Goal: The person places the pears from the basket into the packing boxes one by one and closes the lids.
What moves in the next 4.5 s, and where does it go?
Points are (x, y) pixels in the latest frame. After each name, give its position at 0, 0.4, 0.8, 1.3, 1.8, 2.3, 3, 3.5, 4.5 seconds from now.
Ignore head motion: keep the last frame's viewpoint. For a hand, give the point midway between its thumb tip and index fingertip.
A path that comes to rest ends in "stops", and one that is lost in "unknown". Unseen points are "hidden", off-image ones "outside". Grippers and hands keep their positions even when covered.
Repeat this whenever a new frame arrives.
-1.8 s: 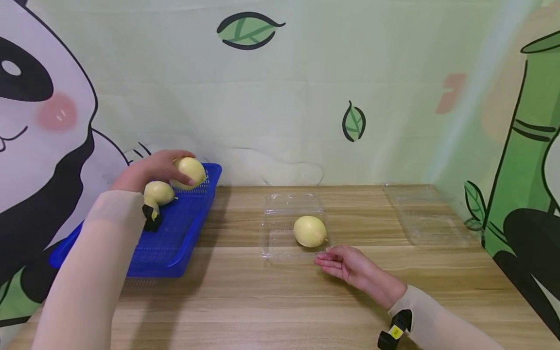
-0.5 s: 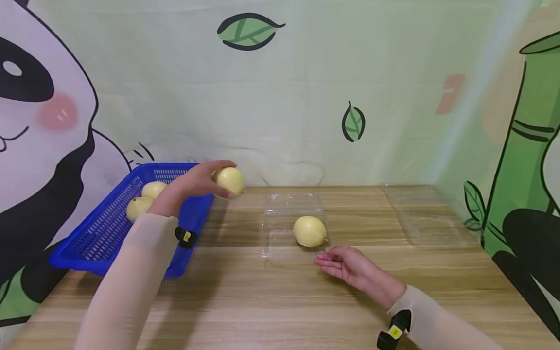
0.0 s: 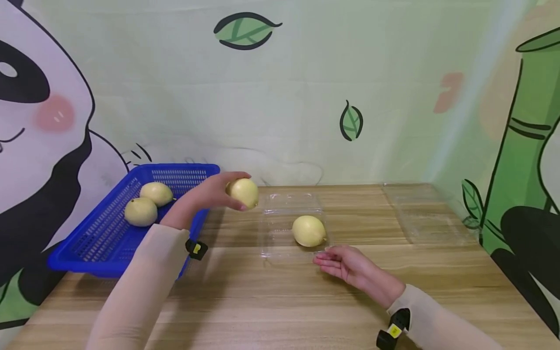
yellow pear: (244, 193) (255, 201) (263, 205) (270, 210) (279, 218) (282, 226) (284, 232) (284, 235) (282, 241)
left hand: (248, 191) (258, 198) (266, 202) (272, 208) (279, 214) (283, 221) (284, 227) (284, 231) (281, 235)

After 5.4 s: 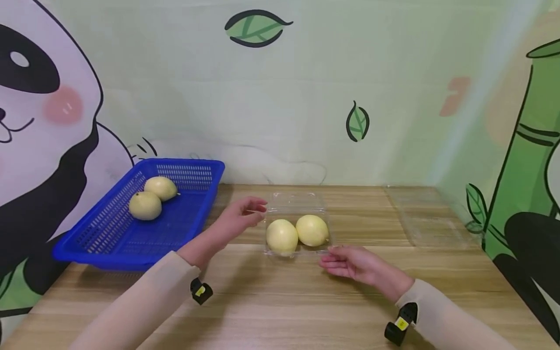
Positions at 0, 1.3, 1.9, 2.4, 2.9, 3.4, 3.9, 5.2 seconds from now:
left hand: (264, 207) (264, 244) stops
right hand: (319, 246) (323, 202) (319, 202) (316, 199) (319, 191) (323, 201) (323, 211) (323, 217)

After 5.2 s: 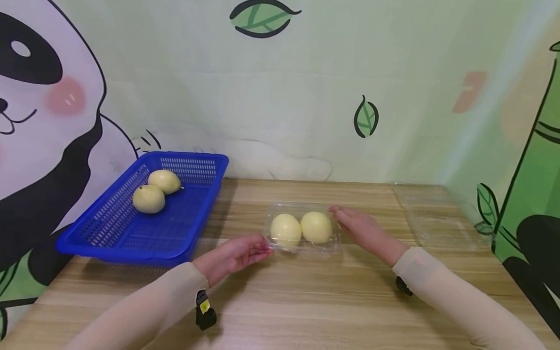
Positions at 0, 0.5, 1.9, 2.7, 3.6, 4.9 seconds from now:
left hand: (266, 239) (267, 237) (280, 220) (281, 227) (274, 217) (243, 247)
right hand: (328, 214) (328, 213) (339, 213) (325, 243) (324, 243) (320, 236)

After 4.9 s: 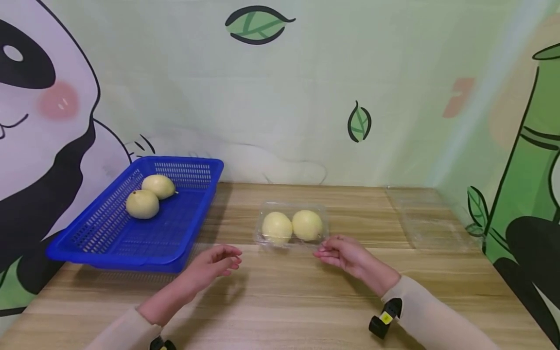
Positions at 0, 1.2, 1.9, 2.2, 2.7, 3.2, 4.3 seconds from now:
yellow pear: (277, 228) (263, 217) (255, 209) (251, 207) (244, 201) (238, 200) (234, 193)
yellow pear: (307, 226) (293, 214) (283, 207) (279, 203) (271, 199) (265, 196) (260, 190)
clear plastic clamshell box: (292, 226) (279, 214) (269, 206) (266, 204) (257, 199) (252, 196) (247, 190)
right hand: (315, 239) (300, 226) (290, 218) (287, 215) (279, 210) (274, 205) (266, 201)

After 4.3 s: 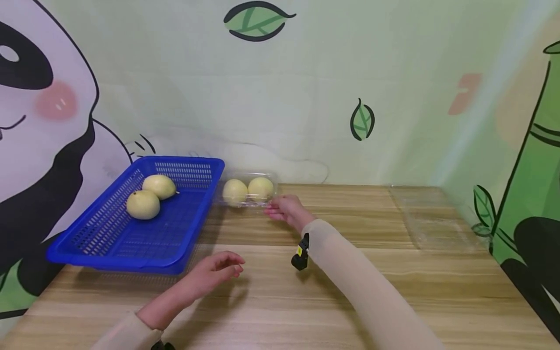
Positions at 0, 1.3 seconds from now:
right hand: (267, 201) (305, 197)

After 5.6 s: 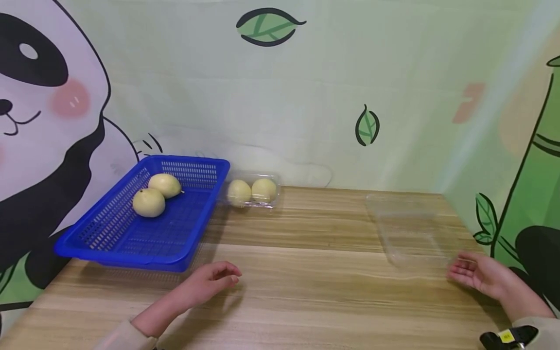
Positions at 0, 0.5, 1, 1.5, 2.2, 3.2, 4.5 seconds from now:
clear plastic clamshell box: hidden hidden (383, 238) (368, 239) (350, 240) (320, 239) (312, 239)
left hand: (240, 270) (240, 270) (239, 270) (239, 270) (242, 268) (243, 269) (240, 241)

